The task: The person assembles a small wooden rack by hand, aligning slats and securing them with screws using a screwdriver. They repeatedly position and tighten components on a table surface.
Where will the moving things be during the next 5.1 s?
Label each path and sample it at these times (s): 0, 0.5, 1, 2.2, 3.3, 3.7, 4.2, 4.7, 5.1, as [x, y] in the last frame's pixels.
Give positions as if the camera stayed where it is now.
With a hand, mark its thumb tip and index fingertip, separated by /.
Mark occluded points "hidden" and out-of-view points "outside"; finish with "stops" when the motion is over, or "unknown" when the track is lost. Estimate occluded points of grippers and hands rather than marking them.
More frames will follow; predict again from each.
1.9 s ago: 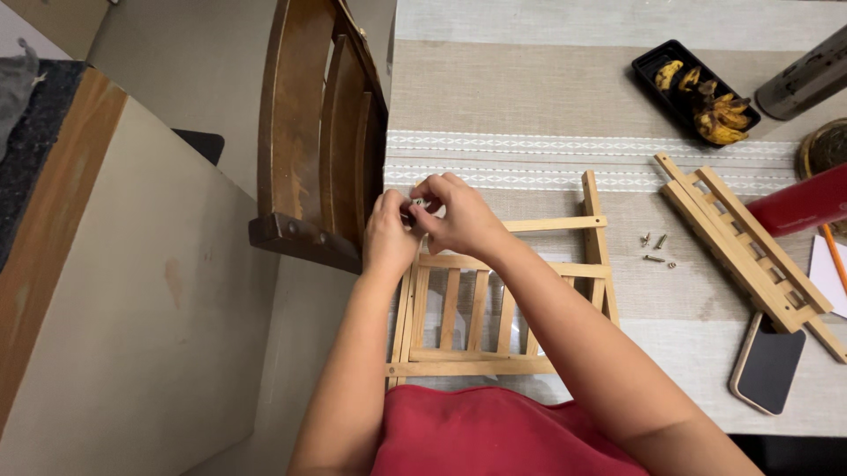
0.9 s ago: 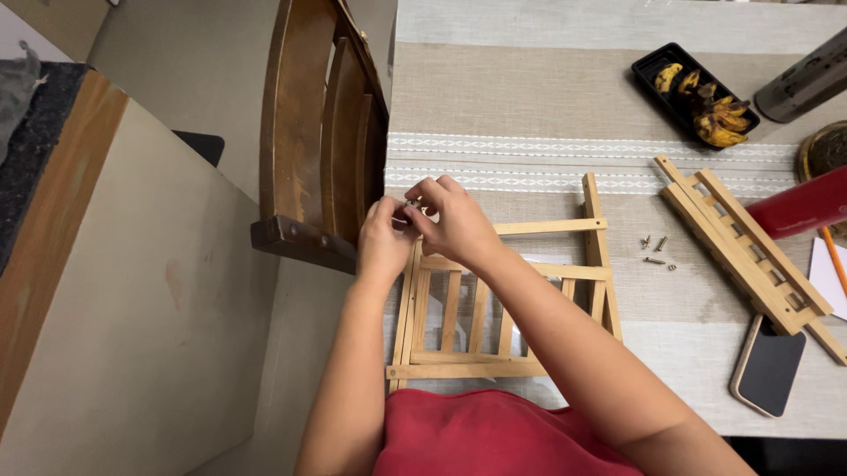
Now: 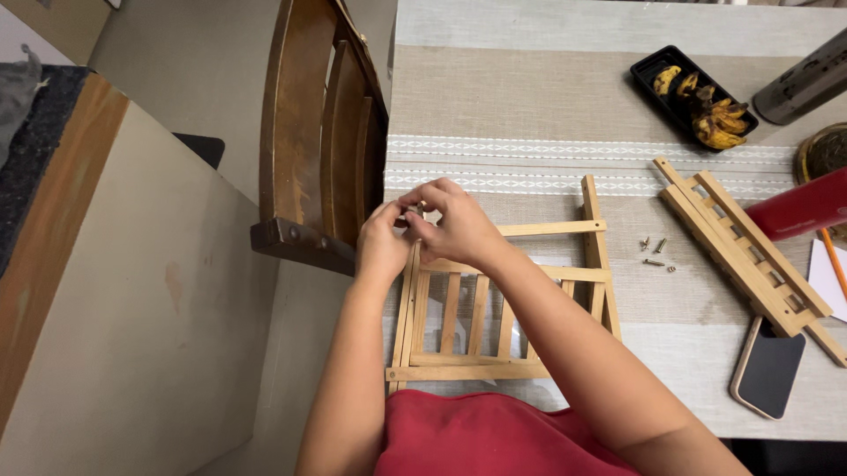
black-handled screwdriver: [410, 214] [410, 215] [410, 217] [415, 215] [418, 211] [414, 216] [415, 217] [426, 219] [426, 221]
left hand: [419, 222]/[412, 204] [420, 221]/[410, 206] [420, 223]/[410, 206] [421, 224]/[411, 206] [421, 225]/[409, 207] [421, 229]/[410, 209] [422, 230]/[412, 210] [419, 243]/[412, 217] [412, 243]/[410, 230]
right hand: [411, 217]/[404, 202] [415, 214]/[407, 202] [413, 217]/[400, 201] [414, 215]/[403, 204] [416, 215]/[404, 199] [419, 224]/[406, 215] [416, 222]/[405, 208] [421, 215]/[427, 207] [434, 226]/[420, 209]

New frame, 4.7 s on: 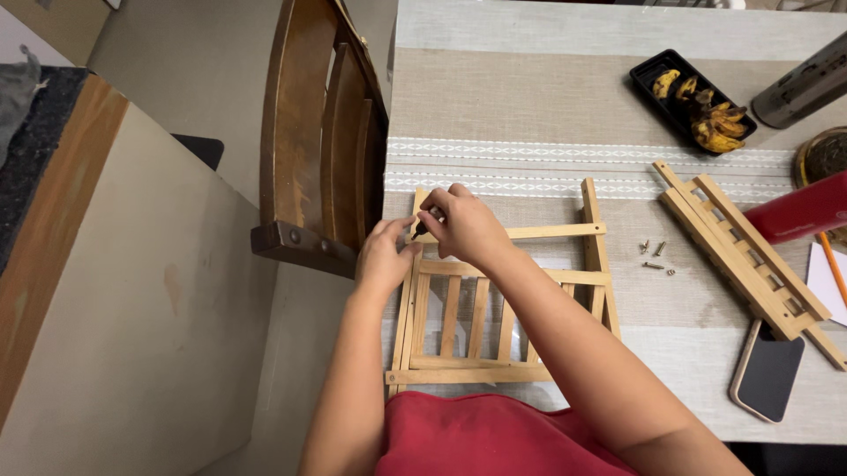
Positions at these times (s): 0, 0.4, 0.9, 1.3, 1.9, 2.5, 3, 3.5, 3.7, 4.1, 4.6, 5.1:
black-handled screwdriver: [426, 222] [426, 224] [465, 220] [474, 219] [485, 218] [489, 220] [488, 220] [492, 221] [495, 222] [509, 219] [644, 260] [623, 281]
wooden slat with end holes: [511, 233] [511, 234] [478, 237] [486, 236] [496, 237] [500, 236] stops
right hand: [421, 218]/[427, 210] [434, 229]/[419, 212] [476, 220]/[472, 202] [485, 219]/[482, 201] [500, 219]/[498, 202] [503, 219]/[501, 202] [505, 221]/[502, 204] [509, 221]/[507, 204] [512, 221]/[510, 204] [530, 220]/[530, 203] [664, 279]/[672, 269] [635, 301]/[638, 293]

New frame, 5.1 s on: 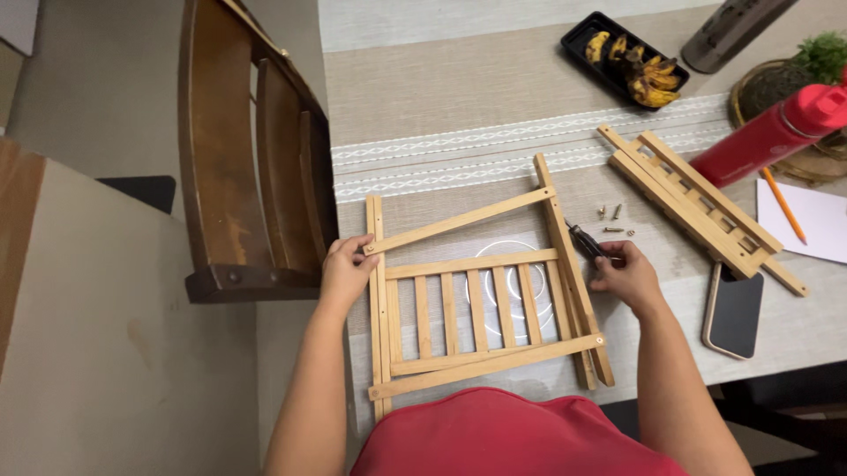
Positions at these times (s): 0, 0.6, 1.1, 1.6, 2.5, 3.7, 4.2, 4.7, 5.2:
wooden slat with end holes: [459, 219] [460, 222] [465, 248] [465, 256] [469, 255] [475, 240] [661, 244] [669, 256] [668, 277]
left hand: [375, 258]/[370, 238] [376, 252]/[373, 238] [374, 255]/[354, 237] [376, 257]/[363, 240] [377, 257]/[364, 241] [356, 315]/[344, 293] [378, 312]/[367, 289] [390, 312]/[366, 288] [392, 310]/[363, 285]
right hand: [599, 259]/[601, 250] [445, 245]/[431, 222] [375, 252]/[373, 245] [373, 251]/[375, 240] [377, 245]/[374, 237] [407, 225]/[418, 223] [651, 211]/[657, 215] [655, 222]/[663, 226] [624, 227]/[635, 218]

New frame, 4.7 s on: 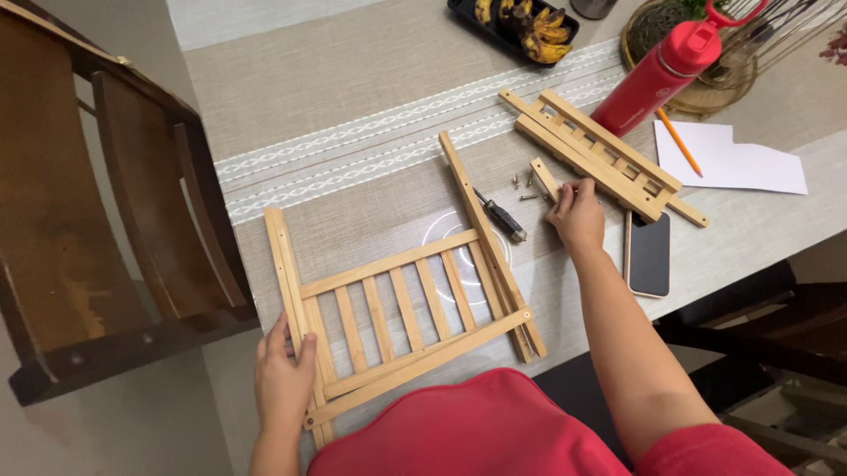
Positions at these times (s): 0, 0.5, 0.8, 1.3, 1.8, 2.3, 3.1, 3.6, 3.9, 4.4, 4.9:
wooden slat with end holes: [576, 222] [590, 241] stops
U-shaped wooden frame: [422, 366] [422, 366] [426, 366] [419, 363] [402, 335] [388, 227] [417, 311] [434, 389] [436, 387] [438, 384] [433, 380]
left hand: [312, 336]/[283, 315] [315, 332]/[279, 312] [314, 334]/[279, 320] [302, 323]/[293, 319] [278, 284]/[261, 269] [257, 198]/[238, 179] [282, 280]/[253, 239] [320, 337]/[301, 312] [325, 334]/[311, 315] [319, 332]/[304, 316] [319, 330]/[312, 324]
right hand: [564, 187]/[572, 189] [536, 197]/[545, 186] [506, 236]/[509, 234] [484, 268]/[491, 233] [480, 236]/[485, 210] [471, 155]/[471, 148] [513, 204]/[516, 181] [522, 301]/[527, 279] [517, 301]/[519, 278] [517, 302]/[521, 283] [514, 299]/[514, 290]

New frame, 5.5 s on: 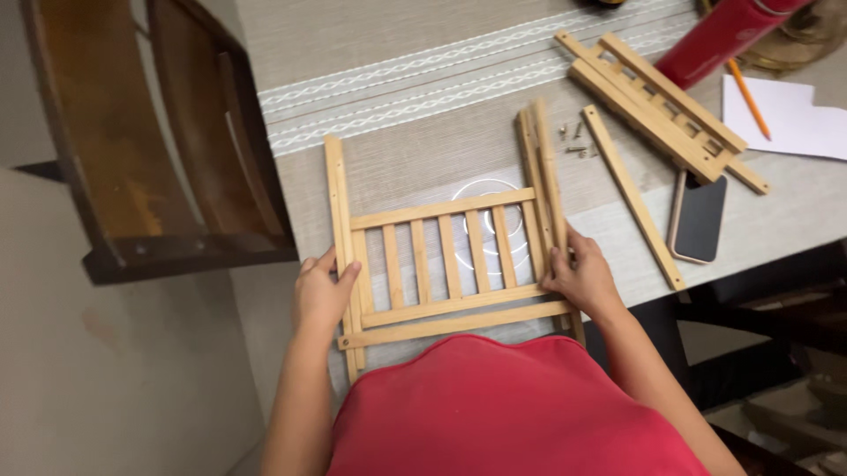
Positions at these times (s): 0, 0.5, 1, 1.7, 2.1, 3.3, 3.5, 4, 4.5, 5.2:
wooden slat with end holes: [634, 197] [634, 197] [634, 197] [634, 197] [634, 197] [634, 197] [634, 197] [634, 197] [632, 188] [607, 162]
wide slatted wooden panel: [449, 258] [449, 258] [449, 258] [438, 249] [438, 251] [440, 250] [434, 247] stops
left hand: [355, 266]/[343, 250] [353, 268]/[334, 253] [358, 248]/[323, 225] [327, 228]/[318, 217] [329, 226]/[329, 226] [346, 236]/[311, 227] [335, 233]/[299, 225] [336, 238]/[301, 220] [336, 236]/[302, 224] [314, 252]/[303, 238]
right hand: [554, 251]/[561, 219] [559, 242]/[569, 216] [535, 230]/[560, 189] [528, 210]/[546, 172] [526, 208]/[541, 169] [575, 187]/[571, 175] [610, 165]/[602, 157] [604, 162]/[598, 155] [663, 149]/[662, 139] [609, 172]/[610, 148]

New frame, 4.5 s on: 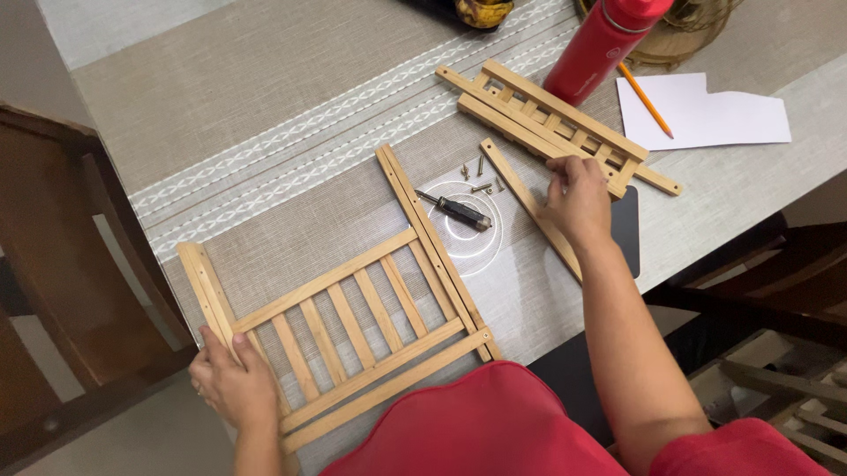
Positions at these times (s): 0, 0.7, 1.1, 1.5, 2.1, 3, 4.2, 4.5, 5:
wooden slat with end holes: [539, 214] [502, 202] [351, 275] [332, 275] [328, 250] [319, 222] [332, 234] [323, 246] [324, 247]
U-shaped wooden frame: [389, 389] [392, 377] [377, 376] [378, 378] [377, 387] stops
left hand: [241, 336]/[203, 331] [227, 353]/[212, 339] [247, 377]/[235, 355] [255, 378]/[240, 357] [254, 366]/[228, 343] [236, 296]/[200, 275] [247, 308]/[192, 291] [238, 312]/[179, 298] [236, 310]/[217, 295]
right hand: [555, 178]/[552, 166] [500, 222]/[497, 194] [315, 296]/[293, 281] [321, 302]/[287, 276] [342, 263]/[308, 252] [346, 246]/[305, 225] [355, 256]/[314, 236] [337, 256]/[300, 248] [337, 257]/[302, 250]

